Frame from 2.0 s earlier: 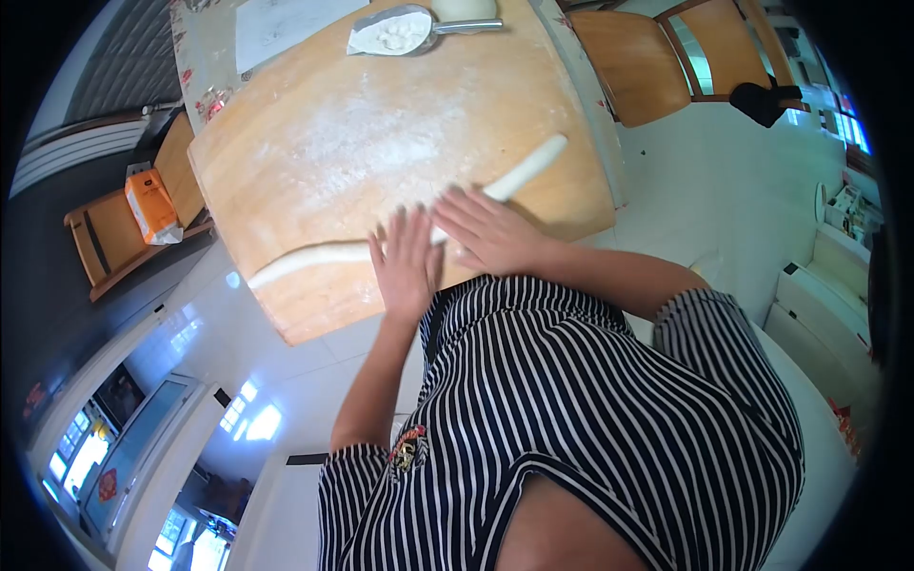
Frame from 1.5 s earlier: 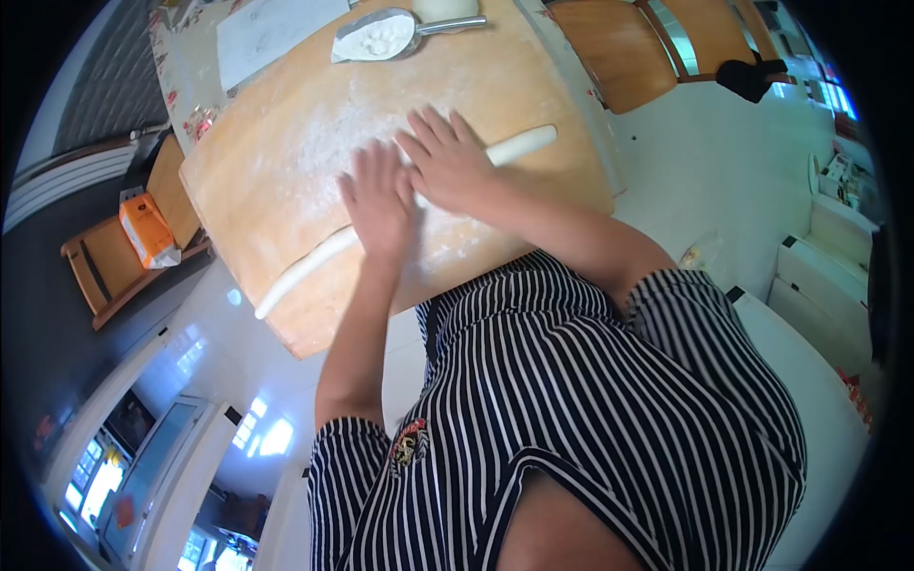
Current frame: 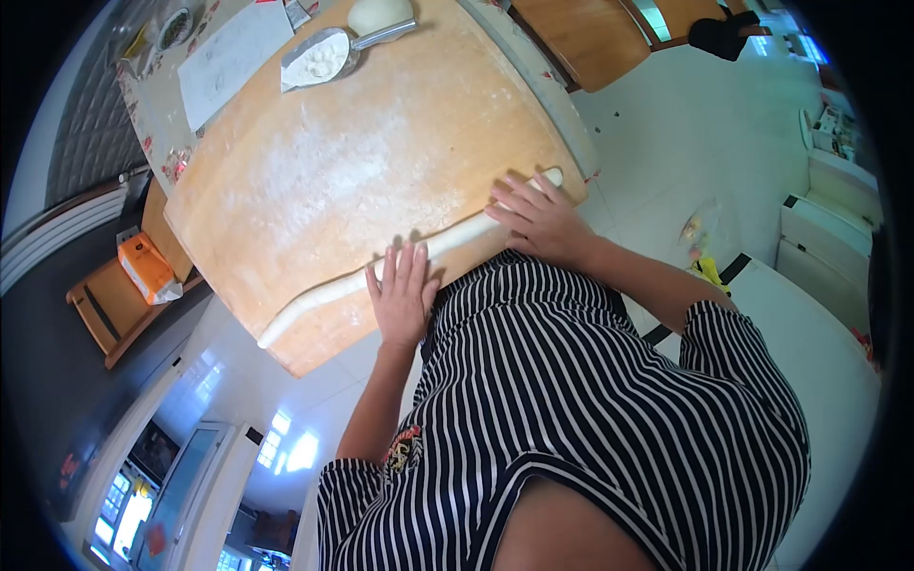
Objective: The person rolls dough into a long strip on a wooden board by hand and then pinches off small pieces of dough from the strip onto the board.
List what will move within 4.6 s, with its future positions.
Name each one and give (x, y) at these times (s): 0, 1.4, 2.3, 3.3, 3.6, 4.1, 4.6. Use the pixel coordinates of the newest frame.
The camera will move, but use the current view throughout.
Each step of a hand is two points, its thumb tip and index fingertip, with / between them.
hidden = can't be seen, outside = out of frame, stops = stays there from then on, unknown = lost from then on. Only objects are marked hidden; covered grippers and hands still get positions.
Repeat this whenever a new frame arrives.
long dough strip: (414, 256) (391, 243) (380, 260) (304, 279) (321, 295) (318, 299) (304, 285)
left hand: (434, 279)/(419, 244) (458, 235)/(447, 194) (274, 335)/(259, 313) (342, 233)/(318, 204) (373, 298)/(363, 261) (357, 299)/(347, 267) (351, 255)/(336, 223)
right hand: (504, 225)/(487, 197) (477, 235)/(457, 205) (472, 225)/(443, 206) (340, 216)/(328, 185) (420, 295)/(403, 263) (429, 265)/(409, 235) (357, 155)/(351, 132)

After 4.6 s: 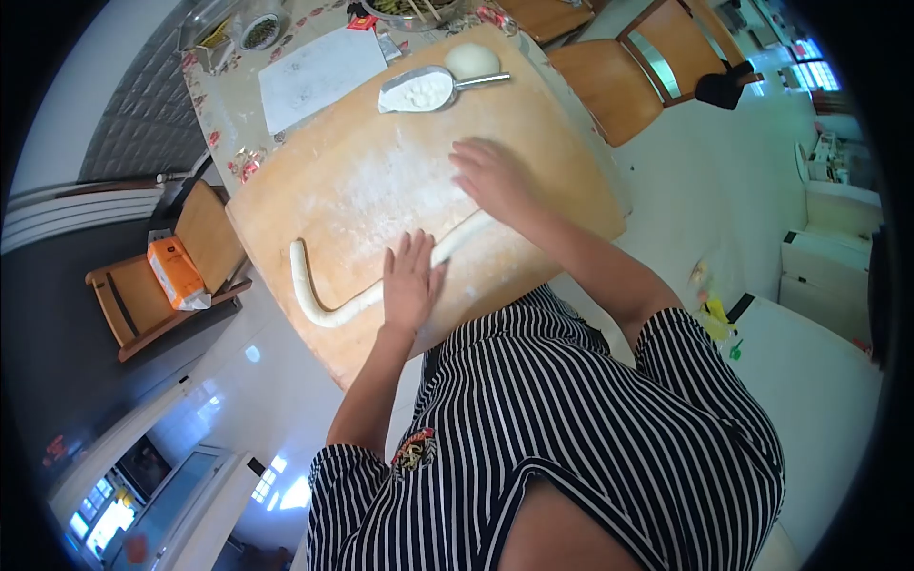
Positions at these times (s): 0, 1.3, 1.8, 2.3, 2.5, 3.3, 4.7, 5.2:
long dough strip: (383, 290) (386, 293) (386, 293) (392, 290) (399, 288) (390, 300) (376, 307) (364, 313)
left hand: (436, 264)/(425, 234) (413, 324)/(408, 303) (415, 328)/(408, 307) (463, 272)/(447, 244) (498, 256)/(487, 225) (512, 244)/(490, 242) (479, 243)/(466, 233) (478, 245)/(407, 207)
right hand: (456, 175)/(452, 156) (463, 231)/(427, 221) (365, 269)/(337, 262) (485, 223)/(464, 202) (520, 238)/(503, 215) (497, 192)/(483, 185) (442, 243)/(451, 227) (454, 185)/(447, 174)

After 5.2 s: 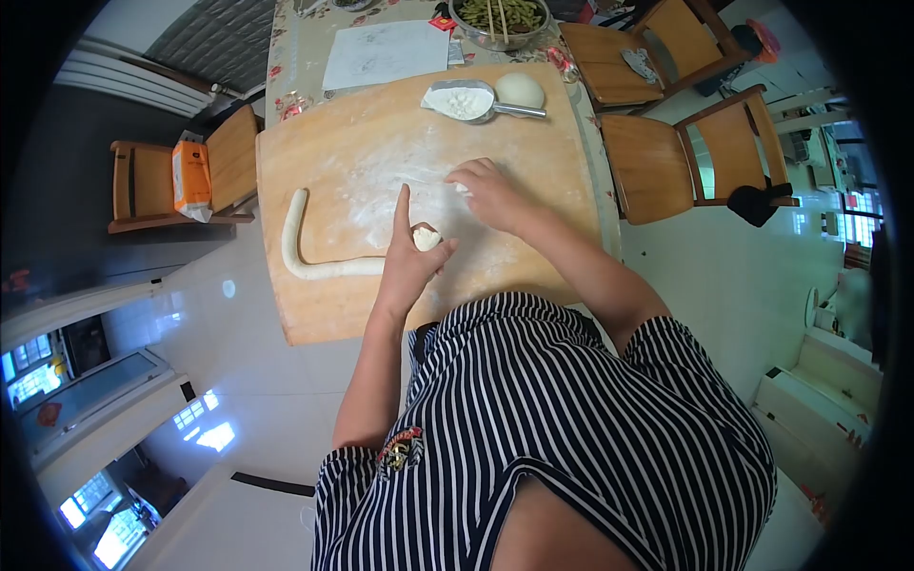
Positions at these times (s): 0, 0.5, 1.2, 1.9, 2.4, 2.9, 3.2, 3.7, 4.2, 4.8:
long dough strip: (331, 268) (333, 269) (300, 277) (305, 274) (306, 272) (297, 272) stops
small dough piece: (461, 187) (472, 156) stops
small dough piece: hidden (441, 227) (466, 187) hidden hidden (428, 232) stops
small dough piece: hidden hidden hidden hidden hidden (479, 172) (448, 179) (435, 188) (422, 197) (422, 197)
left hand: (452, 246)/(406, 191) (460, 248)/(443, 217) (410, 266)/(402, 248) (413, 249)/(385, 187) (432, 249)/(424, 211) (409, 257)/(398, 250) (401, 253)/(382, 197) (420, 247)/(413, 204) (405, 257)/(400, 242) (408, 252)/(385, 185)
right hand: (456, 191)/(454, 178) (425, 235)/(438, 219) (454, 183)/(457, 172) (456, 186)/(454, 170) (397, 223)/(415, 217) (458, 167)/(471, 162) (447, 182)/(439, 169) (380, 218)/(399, 208) (433, 173)/(447, 167) (381, 224)/(390, 217)

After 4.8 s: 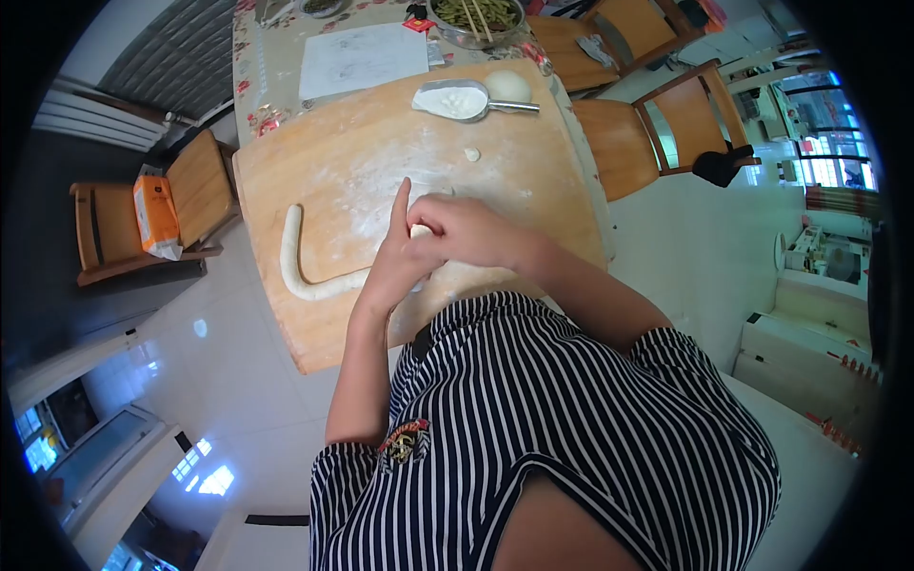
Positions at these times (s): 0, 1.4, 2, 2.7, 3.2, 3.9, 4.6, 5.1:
small dough piece: (421, 231) (455, 167) stops
small dough piece: hidden (419, 217) (444, 168) (387, 158) stops
small dough piece: hidden hidden hidden (407, 228) (437, 203) (469, 178) stops
small dough piece: hidden hidden hidden hidden hidden (422, 223) (423, 168) (383, 182)
left hand: (446, 253)/(404, 188) (444, 242)/(407, 189) (416, 265)/(405, 243) (434, 248)/(396, 193) (452, 267)/(439, 261) (444, 250)/(415, 197) (412, 276)/(397, 242) (423, 259)/(399, 211)
right hand: (417, 227)/(421, 219) (398, 222)/(405, 214) (423, 171)/(434, 163) (391, 241)/(401, 234) (444, 185)/(452, 182) (399, 237)/(407, 226) (423, 174)/(421, 160) (382, 241)/(389, 232)

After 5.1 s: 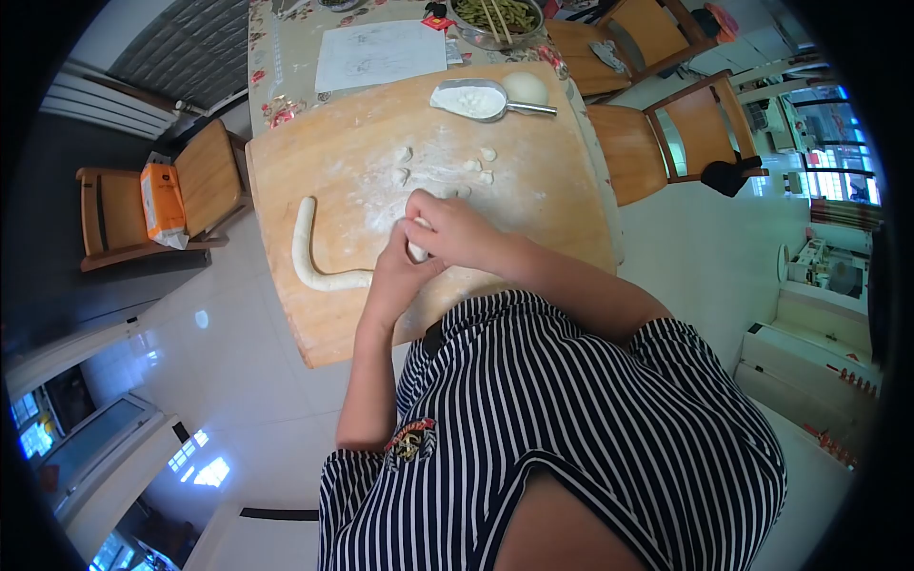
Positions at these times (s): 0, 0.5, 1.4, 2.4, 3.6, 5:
small dough piece: (423, 223) (455, 172) (441, 163) stops
small dough piece: hidden hidden (416, 240) (424, 171) stops
small dough piece: hidden hidden hidden hidden (413, 235) (414, 184)
left hand: (439, 256)/(417, 207) (439, 275)/(425, 275) (438, 261)/(428, 243) (438, 268)/(415, 229) (436, 270)/(418, 226) (443, 268)/(430, 251)
right hand: (400, 236)/(407, 226) (429, 182)/(441, 171) (396, 250)/(402, 228) (396, 245)/(408, 233) (393, 249)/(406, 235) (397, 263)/(403, 243)

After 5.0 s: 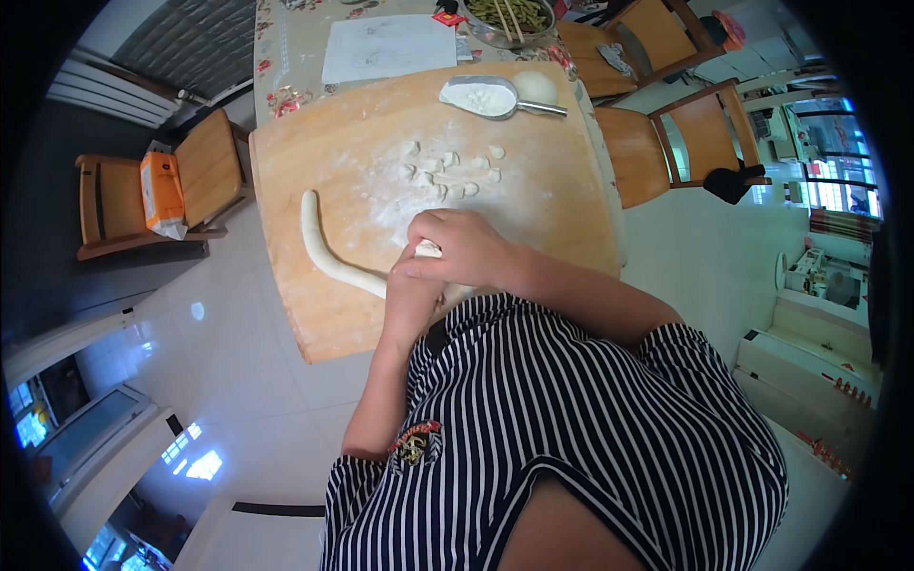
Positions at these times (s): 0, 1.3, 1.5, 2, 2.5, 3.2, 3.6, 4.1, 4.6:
long dough strip: (343, 273) (348, 267) (349, 264) (349, 266) (355, 265) (353, 262) (358, 260) (352, 252) (367, 260)
small dough piece: (427, 250) (507, 193) stops
small dough piece: hidden hidden hidden hidden (419, 255) (407, 189) stops
small dough piece: hidden (425, 248) (472, 191) hidden hidden hidden hidden (426, 233) (426, 233)
small dough piece: hidden hidden hidden hidden hidden hidden (411, 262) (429, 202) (422, 208)
left hand: (451, 265)/(438, 248) (444, 265)/(440, 255) (440, 289)/(428, 266) (442, 276)/(397, 217) (441, 272)/(433, 258) (431, 280)/(393, 227) (440, 269)/(430, 252) (422, 300)/(404, 281) (455, 272)/(442, 230)
right hand: (406, 259)/(413, 239) (404, 262)/(416, 236) (456, 193)/(465, 182) (403, 268)/(411, 261) (396, 270)/(408, 249) (385, 279)/(392, 272) (392, 276)/(408, 252) (431, 211)/(427, 198) (421, 243)/(429, 234)

